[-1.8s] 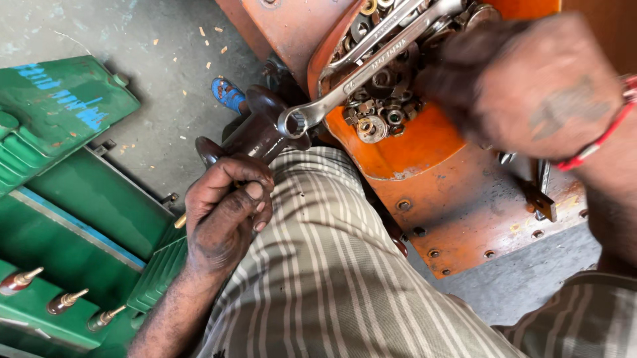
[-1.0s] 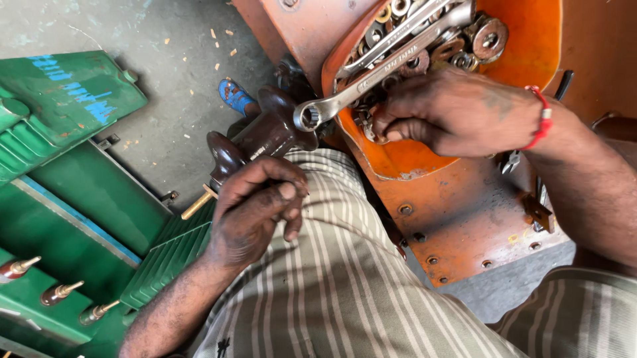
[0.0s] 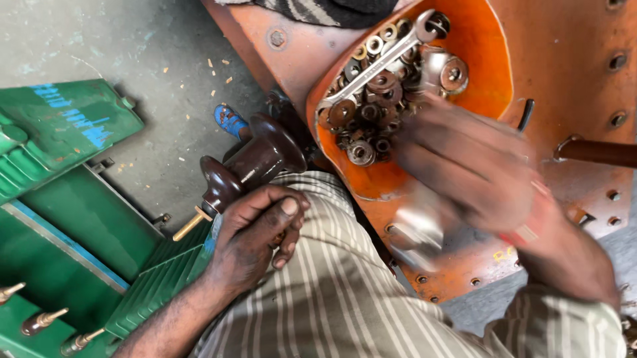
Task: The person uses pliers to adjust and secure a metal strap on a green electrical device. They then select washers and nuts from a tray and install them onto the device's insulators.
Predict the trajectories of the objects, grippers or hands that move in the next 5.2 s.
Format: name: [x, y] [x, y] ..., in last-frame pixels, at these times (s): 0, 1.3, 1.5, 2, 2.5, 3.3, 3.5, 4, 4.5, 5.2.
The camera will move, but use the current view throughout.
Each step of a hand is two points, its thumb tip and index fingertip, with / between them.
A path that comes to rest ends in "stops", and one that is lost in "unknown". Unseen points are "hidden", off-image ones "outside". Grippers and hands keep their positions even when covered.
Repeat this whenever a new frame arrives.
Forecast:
long steel ring spanner: [422, 164] [505, 115] stops
steel open-ended spanner: [379, 65] [384, 76] [420, 122] [487, 165] [471, 167] [423, 171] stops
left hand: [287, 204]/[303, 207] [268, 209]/[278, 198] [248, 201]/[258, 190] [273, 183]/[283, 172] [278, 192]/[289, 183] [253, 190]/[265, 179] [257, 187]/[270, 177] [261, 188]/[273, 178] [259, 190]/[271, 182] [252, 190]/[264, 179]
right hand: [405, 176]/[390, 147] [379, 108]/[347, 79] [426, 148]/[391, 138] [464, 176]/[464, 167] [429, 127]/[410, 116] [399, 82]/[390, 57] [392, 87]/[381, 60] [357, 113]/[332, 83] [371, 117]/[340, 88] [365, 93]/[354, 69]

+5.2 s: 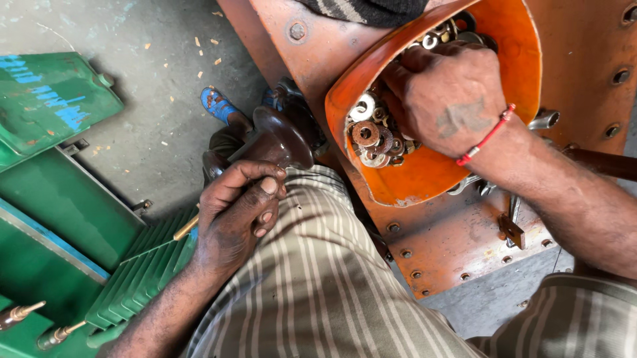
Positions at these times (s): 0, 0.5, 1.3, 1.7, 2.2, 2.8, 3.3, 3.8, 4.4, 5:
handful of brass nuts: hidden hidden [427, 97] hidden hidden hidden hidden [445, 102] hidden hidden
right hand: [387, 90]/[378, 65] [404, 96]/[395, 76] [432, 102]/[424, 77] [406, 98]/[394, 73] [404, 82]/[404, 64] [393, 113]/[379, 86] [409, 118]/[402, 103] [427, 129]/[429, 112] [401, 76]/[393, 48] [392, 116]/[381, 83]

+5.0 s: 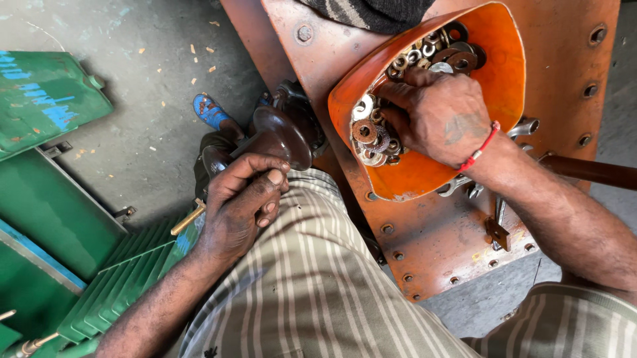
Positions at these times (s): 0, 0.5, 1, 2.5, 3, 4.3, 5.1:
small bunch of brass nuts and washers: hidden hidden hidden [251, 208] [262, 212] stops
left hand: [272, 178]/[284, 170] [274, 180]/[285, 171] [271, 178]/[281, 168] [255, 178]/[266, 169] [270, 181]/[279, 172] [271, 181]/[281, 173] [267, 178]/[277, 170]
right hand: [389, 119]/[379, 87] [390, 127]/[381, 95] [409, 92]/[410, 71] [553, 83]/[545, 65] [488, 91]/[519, 60] [499, 127]/[499, 114] [526, 105]/[498, 111]

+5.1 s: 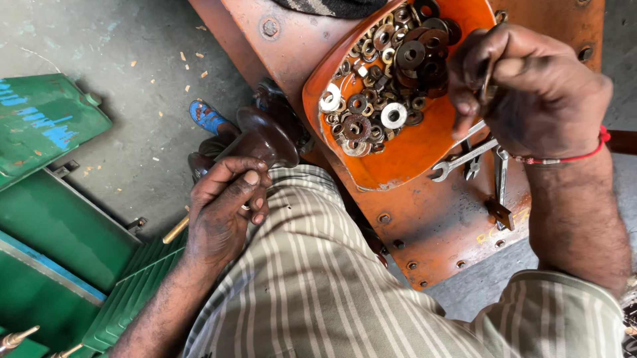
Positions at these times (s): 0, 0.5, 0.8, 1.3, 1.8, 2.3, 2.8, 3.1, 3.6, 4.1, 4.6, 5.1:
small bunch of brass nuts and washers: [245, 209] [245, 210] [246, 209] [245, 207] hidden hidden hidden hidden outside hidden hidden hidden
bright flat metal washer: [329, 97] [329, 97] [329, 97] [329, 97] [230, 168] [150, 224] [85, 269] [4, 337] outside outside outside [6, 342]
dull flat metal washer: [393, 115] [387, 117] [389, 116] hidden hidden hidden hidden [49, 254] outside hidden hidden hidden
left hand: [249, 176]/[260, 167] [247, 180]/[258, 171] [248, 179]/[258, 170] [249, 177]/[259, 168] [232, 181]/[241, 173] [187, 193]/[202, 178] [59, 316]/[69, 293] [0, 353]/[10, 334] outside outside outside outside
right hand: [500, 73]/[473, 82] [399, 125]/[397, 99] [397, 124]/[395, 100] [375, 98]/[395, 90] [351, 110]/[348, 83] [384, 92]/[397, 45] [65, 271]/[69, 252] [29, 253]/[25, 250] outside outside outside outside

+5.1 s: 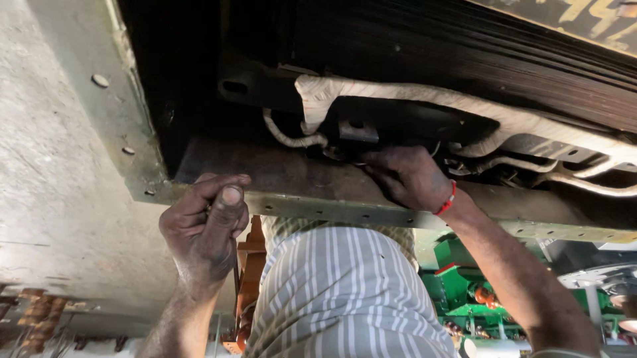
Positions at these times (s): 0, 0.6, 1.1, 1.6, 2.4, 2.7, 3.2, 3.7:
left hand: [232, 198]/[244, 188] [304, 167]/[318, 139] [281, 172]/[284, 164] [277, 163]/[295, 152] [277, 162]/[277, 165] [285, 165]/[293, 163] [286, 159]/[305, 150] [321, 148]/[322, 135]
right hand: [375, 173]/[366, 161] [351, 160]/[353, 159] [328, 158]/[332, 147] [327, 163]/[322, 150] [333, 164]/[318, 149] [331, 163]/[317, 149] [329, 160]/[318, 151] [332, 153]/[319, 145]

